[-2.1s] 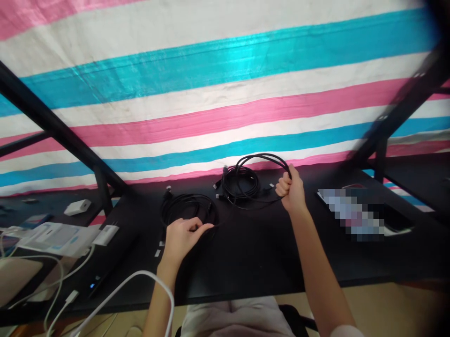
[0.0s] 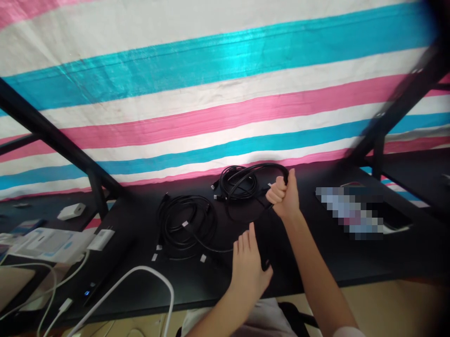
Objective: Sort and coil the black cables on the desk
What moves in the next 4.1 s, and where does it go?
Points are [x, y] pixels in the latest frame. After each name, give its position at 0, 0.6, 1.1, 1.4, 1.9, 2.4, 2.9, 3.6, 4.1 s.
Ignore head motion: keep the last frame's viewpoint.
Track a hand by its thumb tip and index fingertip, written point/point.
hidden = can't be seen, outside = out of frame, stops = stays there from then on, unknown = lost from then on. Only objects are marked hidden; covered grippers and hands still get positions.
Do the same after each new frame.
long black cable: [271, 168] [265, 161] [253, 175] [243, 185] [247, 160] [256, 138] [236, 157] [215, 171] [215, 192]
left hand: [266, 258]/[254, 223] [196, 226]/[202, 223] [211, 237]/[207, 206] [248, 231]/[202, 198] [230, 211]/[227, 213] [204, 211]/[206, 220] [227, 177]/[218, 168] [218, 175]/[219, 189] [212, 172]/[211, 186]
right hand: [291, 168]/[287, 190] [294, 166]/[291, 189] [275, 177]/[266, 190] [259, 187]/[262, 205] [295, 139]/[287, 163] [286, 135]/[299, 154] [245, 152]/[269, 170] [223, 170]/[229, 174] [209, 209]/[203, 190]

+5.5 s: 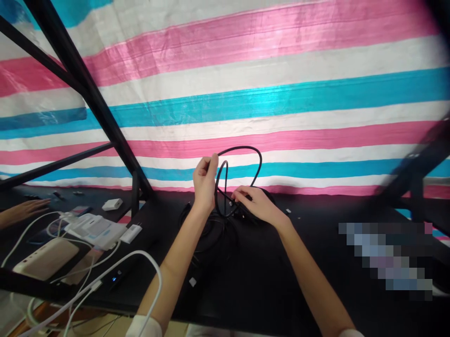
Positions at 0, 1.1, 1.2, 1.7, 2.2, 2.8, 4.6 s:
long black cable: [236, 173] [276, 179] [279, 181] [275, 198] [248, 201] [229, 188] [282, 176]
left hand: [217, 155]/[214, 173] [183, 179]/[184, 184] [182, 183]/[183, 187] [193, 200]/[188, 196] [247, 213]/[251, 217] [230, 175]/[233, 172] unknown
right hand: [236, 193]/[232, 200] [328, 165]/[323, 171] [320, 165]/[319, 172] [282, 183]/[273, 173] [254, 184]/[255, 170] [220, 230]/[217, 235] [278, 178]/[267, 163]

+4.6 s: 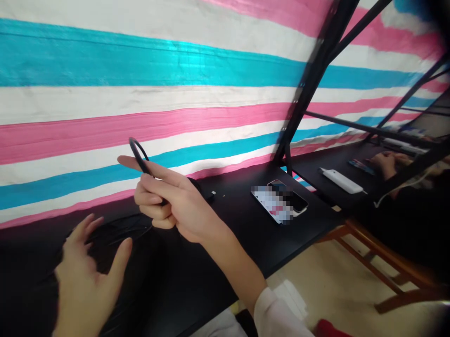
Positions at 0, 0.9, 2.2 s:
long black cable: [146, 172] [163, 198] [81, 264]
right hand: [137, 177]/[108, 158] [126, 215]/[139, 216] [110, 290]/[113, 279]

